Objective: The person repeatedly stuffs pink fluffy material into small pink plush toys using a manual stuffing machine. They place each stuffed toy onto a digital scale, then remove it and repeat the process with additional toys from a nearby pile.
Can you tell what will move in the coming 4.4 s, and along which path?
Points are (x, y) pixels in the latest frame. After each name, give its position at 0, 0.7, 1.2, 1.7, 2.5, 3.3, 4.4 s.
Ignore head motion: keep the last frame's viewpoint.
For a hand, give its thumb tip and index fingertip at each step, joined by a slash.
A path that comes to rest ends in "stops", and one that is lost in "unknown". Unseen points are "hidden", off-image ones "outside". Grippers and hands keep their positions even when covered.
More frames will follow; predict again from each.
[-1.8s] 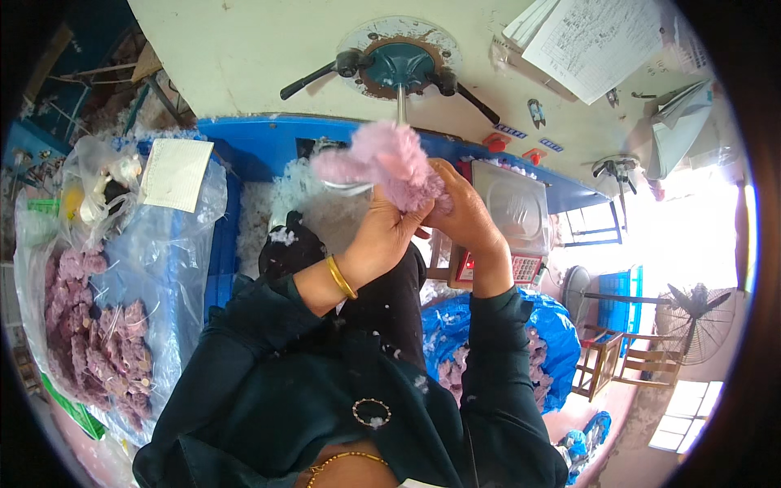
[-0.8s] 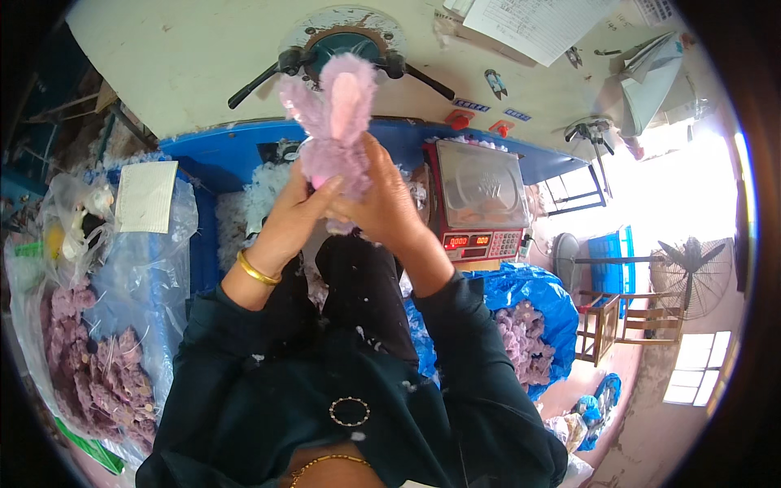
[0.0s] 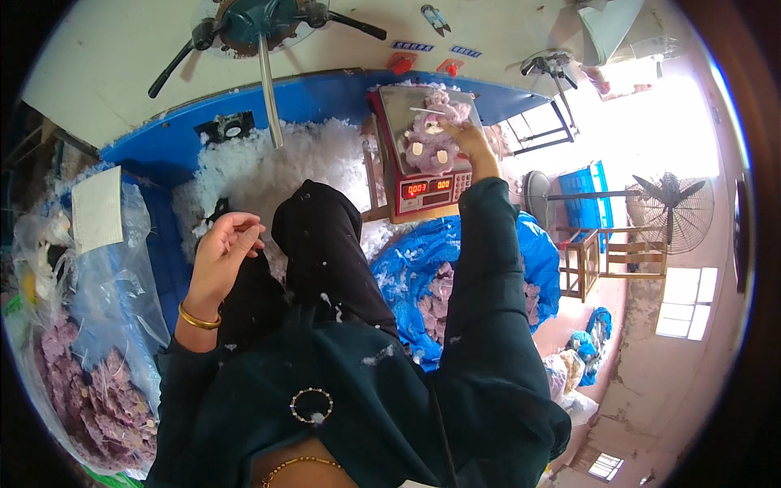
pink plush bunny toy: (433, 132) (349, 162) hidden hidden hidden hidden hidden
pink plush bunny toy: hidden hidden (111, 376) (96, 358) (245, 238) (292, 212) (273, 128)
left hand: (250, 229)/(255, 220) (311, 269)/(298, 232) (111, 300)/(99, 303) (99, 349)/(93, 346) (233, 241)/(230, 203) (273, 234)/(286, 218) (260, 106)/(270, 104)
right hand: (438, 121)/(457, 123) (352, 177)/(351, 144) (443, 234)/(446, 224) (351, 197)/(342, 185) (263, 245)/(250, 223) (298, 248)/(270, 204) (276, 83)/(293, 63)

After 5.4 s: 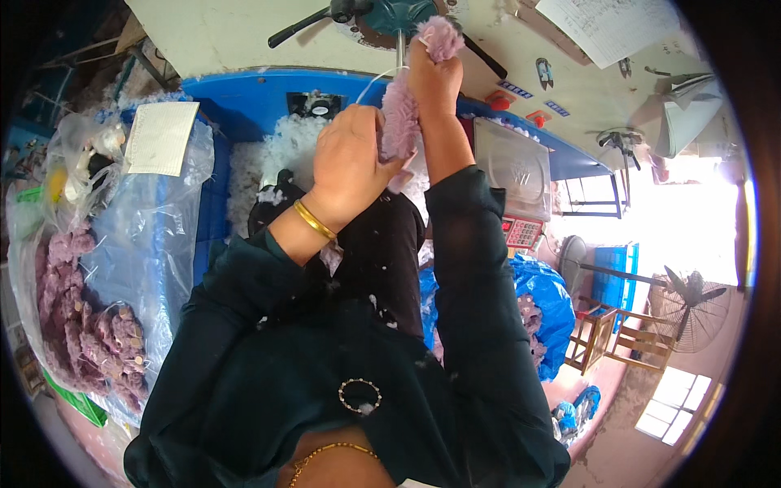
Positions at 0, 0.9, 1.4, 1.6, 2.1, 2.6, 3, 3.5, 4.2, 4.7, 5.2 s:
pink plush bunny toy: (400, 110) (361, 152) (388, 88) (384, 96) (373, 97) (370, 123) (380, 92) (378, 136) (374, 97) (373, 127) (410, 150)
left hand: (399, 154)/(380, 127) (362, 152)/(382, 151) (395, 144)/(386, 137) (394, 161)/(379, 137) (364, 105)/(373, 122) (390, 157)/(387, 151) (389, 106)/(389, 109) (370, 150)/(390, 142) (397, 138)/(398, 119) (380, 152)/(389, 125) (387, 116)/(417, 127)
right hand: (413, 47)/(414, 57) (364, 194)/(374, 187) (387, 65)/(404, 69) (386, 70)/(404, 74) (384, 50)/(399, 58) (386, 88)/(399, 98) (390, 65)/(403, 80) (395, 108)/(412, 121) (387, 77)/(403, 89) (388, 103)/(404, 114) (418, 113)/(420, 123)

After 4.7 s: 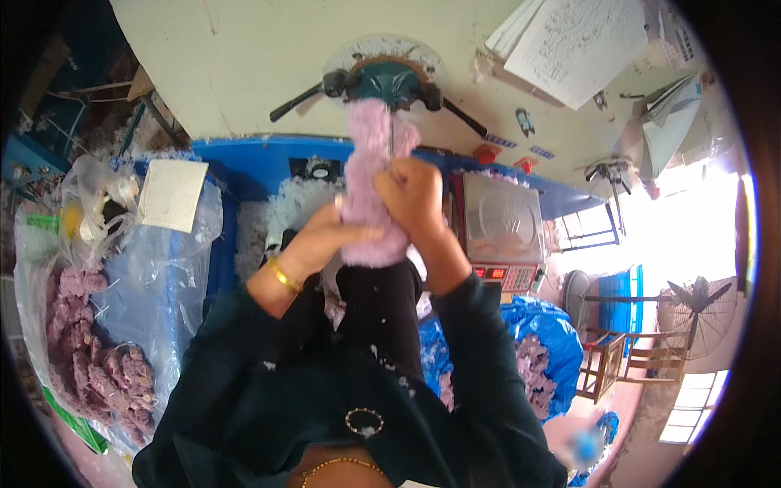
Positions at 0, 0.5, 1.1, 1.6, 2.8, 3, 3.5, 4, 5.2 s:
pink plush bunny toy: (372, 189) (407, 209) (389, 177) (386, 164) (500, 220) (505, 221) (382, 178) (406, 172) hidden
left hand: (375, 219)/(383, 192) (380, 185)/(408, 193) (407, 214)/(393, 179) (398, 170)/(386, 161) (316, 277)/(322, 274) (330, 285)/(335, 280) (392, 231)/(380, 194) (417, 214)/(404, 176) (131, 319)/(119, 327)
right hand: (382, 172)/(397, 181) (409, 179)/(412, 188) (392, 226)/(403, 167) (379, 174)/(393, 149) (552, 214)/(551, 228) (501, 211)/(503, 214) (382, 231)/(400, 192) (399, 223)/(416, 177) (441, 283)/(435, 265)

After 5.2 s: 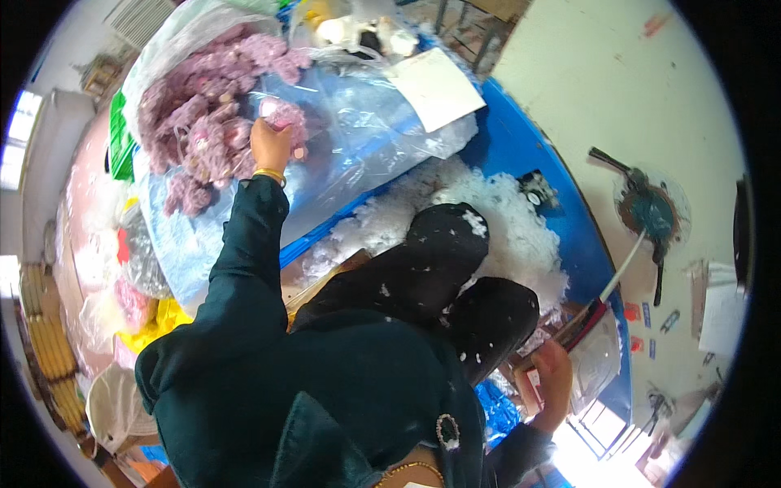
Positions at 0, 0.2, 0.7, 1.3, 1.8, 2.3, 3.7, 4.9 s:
pink plush bunny toy: (284, 124) (452, 178) (541, 292) (547, 319) (581, 291) (589, 265) (594, 294) (608, 257)
left hand: (291, 127)/(269, 120) (436, 195)/(438, 162) (533, 275)/(530, 280) (528, 316)/(550, 296) (592, 294)/(595, 275) (608, 242)/(599, 249) (574, 293)/(583, 277) (581, 299)/(591, 273)
right hand: (540, 360)/(547, 344) (509, 298)/(521, 274) (538, 308)/(545, 279) (538, 334)/(557, 312) (584, 302)/(601, 295) (637, 243)/(640, 248) (609, 288)/(612, 280) (619, 245)/(621, 252)

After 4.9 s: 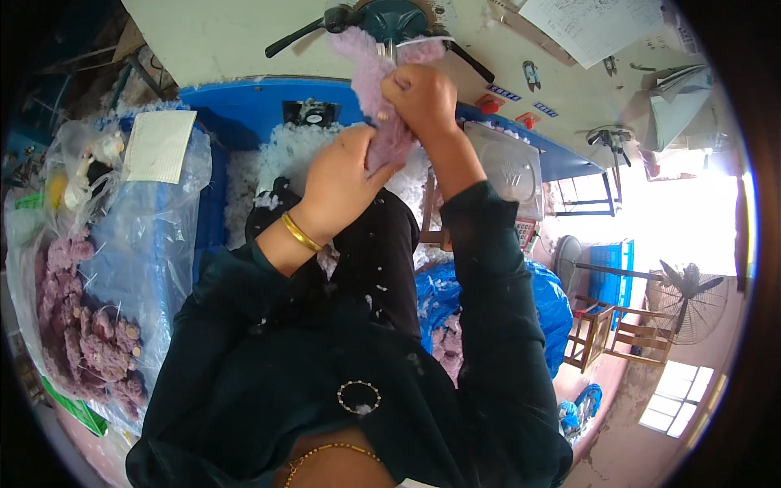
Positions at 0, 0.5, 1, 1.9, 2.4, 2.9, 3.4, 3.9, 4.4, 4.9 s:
pink plush bunny toy: (382, 104) (375, 100) (373, 113) (381, 124) (378, 98) (375, 137) (392, 158) (378, 125) (376, 130) (380, 141)
left hand: (394, 164)/(376, 135) (372, 110)/(388, 118) (387, 138)/(393, 140) (398, 165)/(395, 152) (376, 137)/(388, 123) (395, 158)/(399, 139) (362, 134)/(387, 138) (395, 134)/(398, 120) (393, 157)/(379, 120) (389, 167)/(373, 125)
right hand: (384, 81)/(397, 83) (382, 65)/(394, 74) (383, 87)/(392, 99) (395, 113)/(408, 119) (392, 94)/(407, 104) (393, 103)/(405, 116) (400, 126)/(417, 140) (395, 151)/(402, 109) (370, 166)/(395, 111) (363, 175)/(395, 120)

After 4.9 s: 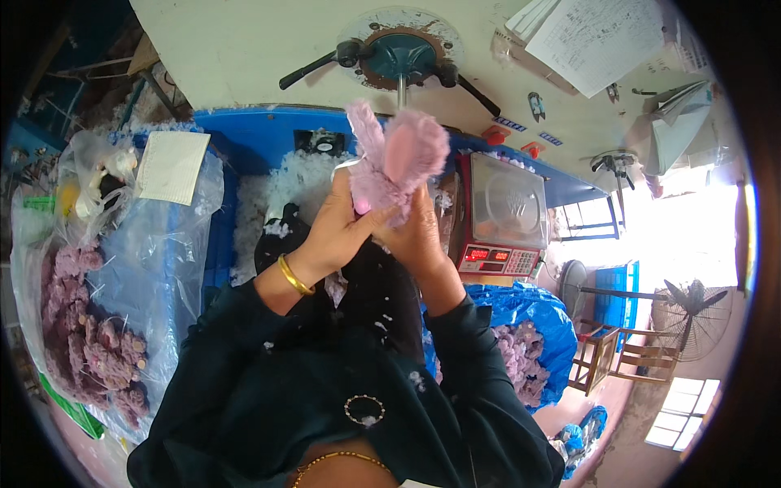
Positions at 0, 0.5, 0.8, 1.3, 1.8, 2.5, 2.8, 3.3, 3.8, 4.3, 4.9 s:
pink plush bunny toy: (388, 177) (393, 166) (407, 208) (512, 212) (458, 208) (421, 176) (448, 184) (438, 152) (456, 203) hidden hidden
pink plush bunny toy: hidden hidden hidden hidden hidden (97, 368) (97, 368) (99, 357) (96, 352) (241, 271) (374, 267)
left hand: (397, 205)/(381, 163) (397, 185)/(386, 159) (368, 242)/(370, 207) (302, 243)/(309, 242) (266, 254)/(269, 253) (231, 257)/(226, 259) (171, 314)/(169, 317) (106, 348)/(106, 366) (111, 342)/(107, 348) (281, 269)/(271, 239) (355, 264)/(364, 242)
right hand: (371, 210)/(403, 158) (378, 199)/(405, 154) (401, 241)/(424, 190) (531, 201)/(546, 202) (459, 215)/(466, 201) (411, 216)/(443, 177) (411, 203)/(451, 171) (411, 170)/(445, 144) (439, 230)/(457, 205) (346, 253)/(339, 242) (376, 279)/(369, 243)

